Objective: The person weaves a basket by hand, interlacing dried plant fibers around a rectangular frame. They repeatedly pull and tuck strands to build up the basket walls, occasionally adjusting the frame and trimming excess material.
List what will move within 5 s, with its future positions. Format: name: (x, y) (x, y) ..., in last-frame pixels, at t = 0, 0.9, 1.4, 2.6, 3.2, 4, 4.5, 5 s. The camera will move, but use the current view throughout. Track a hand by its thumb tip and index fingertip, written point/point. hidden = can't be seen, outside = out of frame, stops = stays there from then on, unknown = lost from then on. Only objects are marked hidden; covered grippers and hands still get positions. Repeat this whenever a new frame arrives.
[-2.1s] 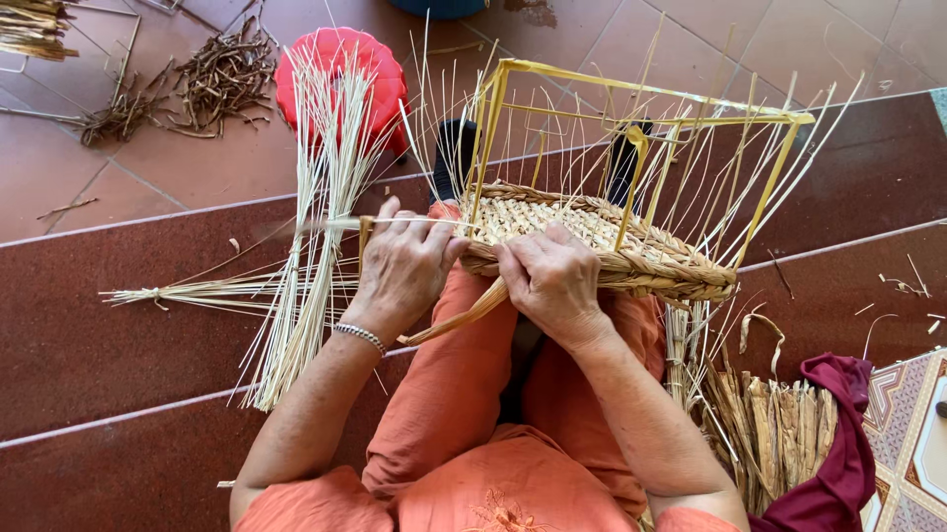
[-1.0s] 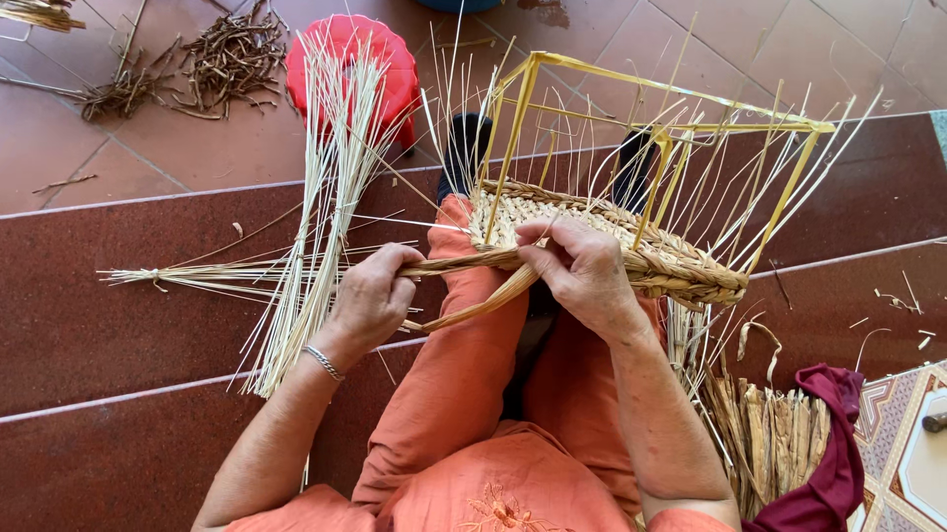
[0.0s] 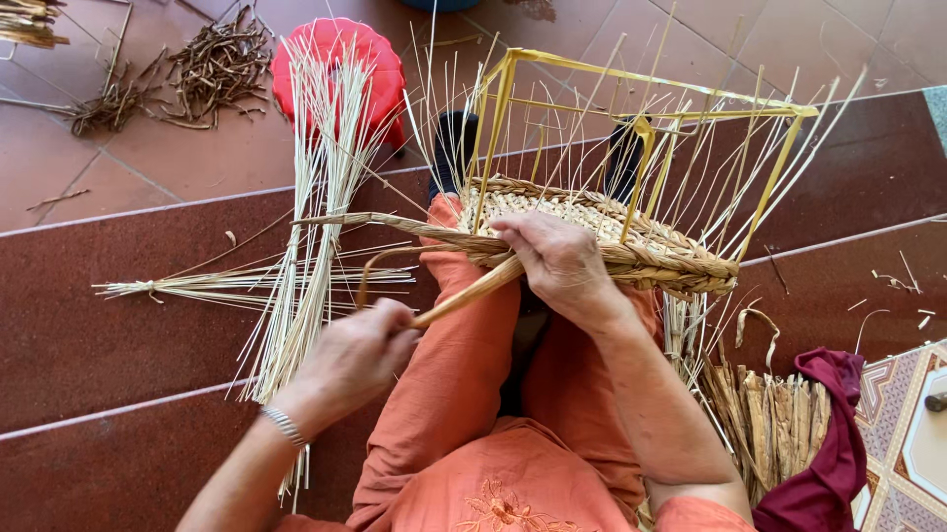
woven basket with yellow rectangular frame: (614, 214) (598, 190) (591, 198) (592, 199) (593, 195) (592, 194) (577, 113) (567, 120)
large tied bundle of pale reeds: (314, 232) (314, 232) (314, 232) (314, 232) (314, 232) (314, 232) (314, 232) (308, 183)
left hand: (413, 326)/(400, 321) (467, 185)/(480, 143) (419, 186)/(431, 206) (336, 200)/(324, 218) (368, 248)/(376, 238) (413, 203)/(394, 184) (372, 251)/(368, 243) (352, 236)/(253, 177)
right hand: (500, 240)/(494, 220) (471, 222)/(477, 220) (463, 206)/(481, 210) (506, 192)/(520, 157) (472, 216)/(479, 184) (464, 220)/(473, 204) (666, 91)/(658, 70) (718, 112)/(711, 104)

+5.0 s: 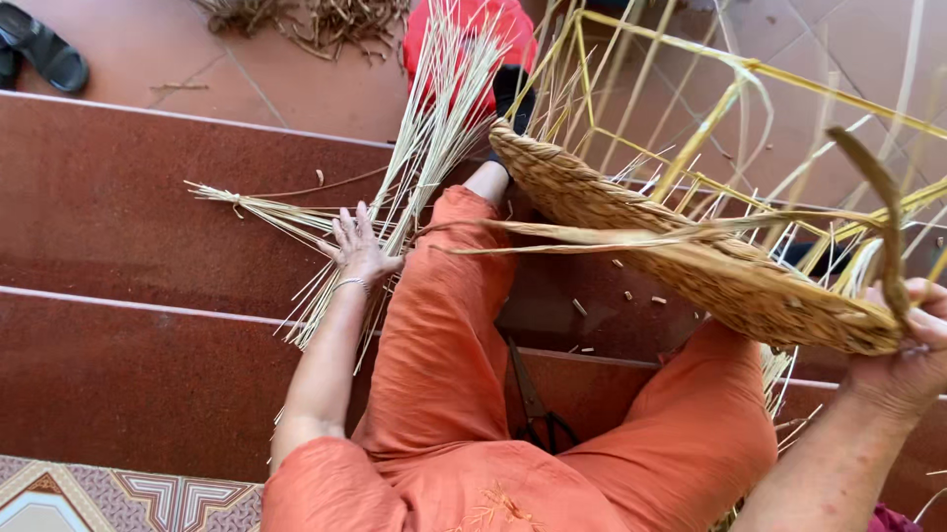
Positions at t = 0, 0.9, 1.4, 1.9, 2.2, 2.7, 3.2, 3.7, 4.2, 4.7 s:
woven basket with yellow rectangular frame: (710, 222) (683, 225) (648, 248) (653, 299) (659, 304) (659, 303) (665, 307) (665, 308) (654, 289) (685, 287)
large tied bundle of pale reeds: (407, 192) (242, 226) (307, 223) (382, 270) stops
left hand: (432, 256)/(356, 169) (260, 275)/(222, 255) (333, 251)/(309, 220) (688, 500)/(736, 490) (664, 470)/(687, 458) (710, 431)/(712, 425) (683, 467)/(706, 468) (687, 471)/(712, 454) (672, 386)/(701, 390) (611, 277)/(627, 256)
right hand: (912, 297)/(907, 283) (863, 353)/(856, 341) (805, 392)/(800, 367) (761, 439)/(795, 421) (748, 438)/(758, 422) (748, 440)/(747, 429) (744, 437)/(744, 425) (726, 437)/(729, 433) (740, 403)/(740, 401) (769, 392)/(775, 394)

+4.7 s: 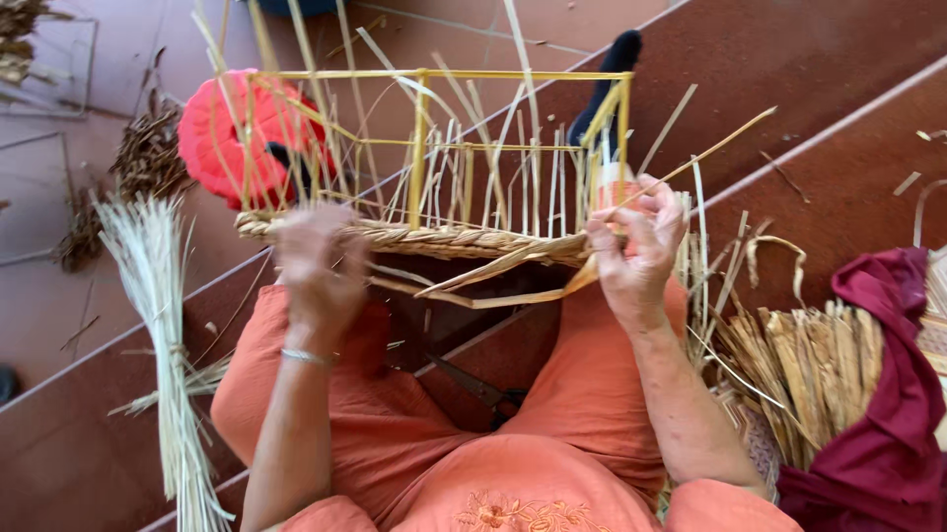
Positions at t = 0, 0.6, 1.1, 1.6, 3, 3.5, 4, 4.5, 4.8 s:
woven basket with yellow rectangular frame: (429, 195) (422, 221) (395, 227) (404, 219) (444, 234) (415, 215) (414, 206) stops
long dried brown fiber strand: hidden hidden hidden hidden (707, 348) (415, 329) (597, 205) (580, 172) (572, 290)
left hand: (366, 234)/(345, 212) (259, 257)/(252, 257) (366, 294)/(343, 276) (510, 250)/(514, 238) (540, 298)/(544, 280) (270, 263)/(300, 252) (568, 208)/(572, 187) (568, 236)/(597, 216) (566, 274)/(579, 253)
right hand: (587, 222)/(596, 220) (578, 174)/(574, 166) (555, 184)/(565, 176) (565, 176)/(575, 176) (724, 328)/(728, 327) (596, 192)/(595, 173) (597, 207)/(606, 200) (578, 173)/(584, 159) (573, 174)/(561, 170)

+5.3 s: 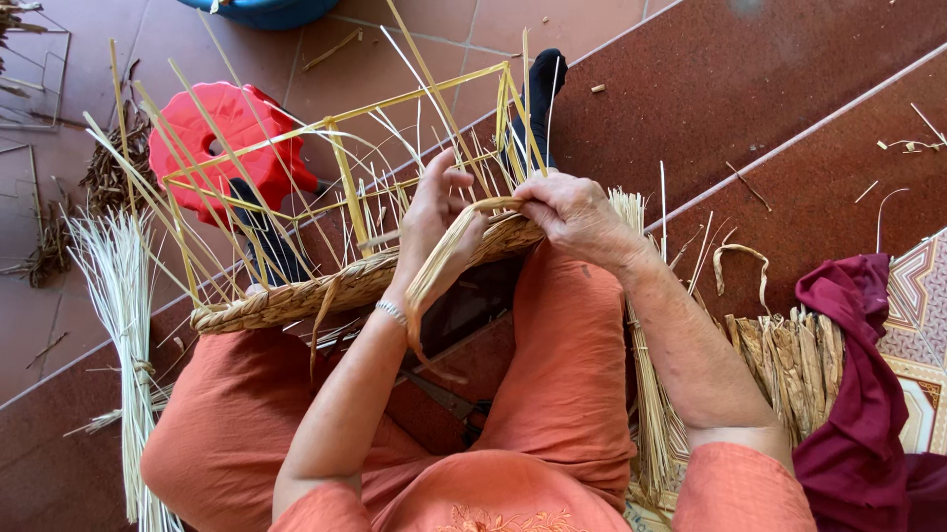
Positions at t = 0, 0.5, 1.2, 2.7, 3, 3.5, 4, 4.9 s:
long dried brown fiber strand: (456, 236) (430, 257) (462, 266) (348, 204) (359, 204) (361, 207) (348, 272) (340, 270)
left hand: (483, 213)/(461, 164) (490, 260)/(503, 250) (431, 276)/(427, 273) (446, 227)/(456, 211) (486, 195)/(470, 195) (478, 262)/(482, 242) (428, 253)/(422, 253) (424, 267)/(421, 259)
right hand: (521, 205)/(515, 196) (508, 202)/(507, 198) (513, 193)/(520, 199) (502, 214)/(499, 202) (507, 212)/(501, 205) (490, 214)/(489, 200) (478, 202)/(487, 208) (479, 226)/(464, 215)

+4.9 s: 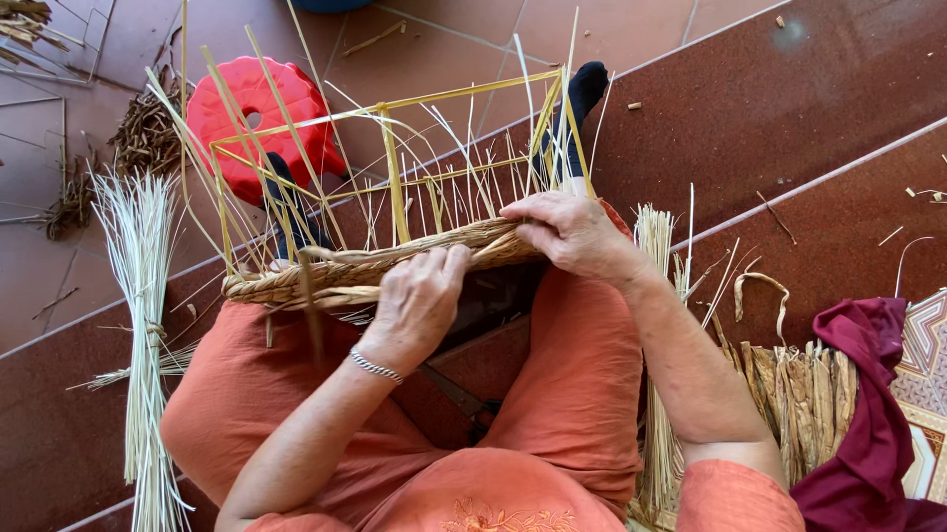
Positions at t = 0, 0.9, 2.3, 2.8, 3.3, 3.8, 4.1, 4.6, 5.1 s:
long dried brown fiber strand: (377, 257) (387, 174) hidden hidden hidden hidden hidden hidden hidden
left hand: (457, 264)/(455, 255) (463, 212)/(478, 215) (463, 302)/(440, 274) (436, 252)/(457, 226) (451, 196)/(466, 203) (424, 236)/(419, 199) (431, 258)/(426, 259) (437, 314)/(426, 273) (409, 255)/(415, 231)
right hand: (520, 229)/(507, 216) (506, 214)/(502, 208) (484, 212)/(475, 211) (486, 221)/(485, 215) (490, 216)/(482, 204) (478, 236)/(483, 228) (471, 212)/(484, 216) (466, 210)/(454, 207) (469, 225)/(462, 215)

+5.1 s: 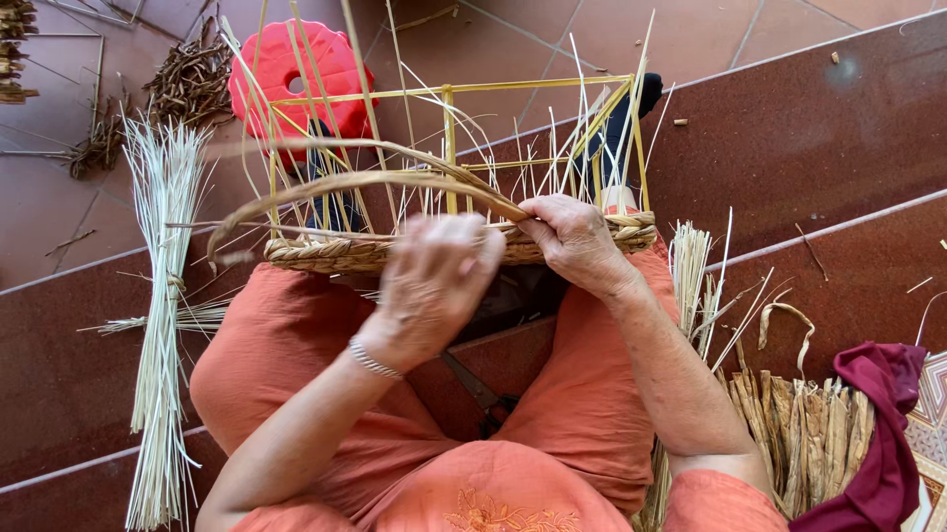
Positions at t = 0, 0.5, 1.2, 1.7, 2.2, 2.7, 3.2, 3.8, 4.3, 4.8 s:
left hand: (469, 246)/(480, 223) (484, 190)/(500, 197) (429, 250)/(434, 235) (425, 283)/(423, 266) (472, 225)/(474, 212) (473, 205)/(470, 215) (422, 208)/(421, 200) (428, 282)/(403, 247) (355, 216)/(358, 191) (441, 187)/(458, 151)
right hand: (521, 224)/(516, 213) (518, 216)/(512, 208) (496, 213)/(508, 220) (493, 216)/(478, 208) (501, 222)/(498, 212) (497, 218)/(493, 208) (483, 223)/(489, 223) (475, 198)/(463, 200) (459, 210)/(456, 200) (446, 191)/(450, 190)

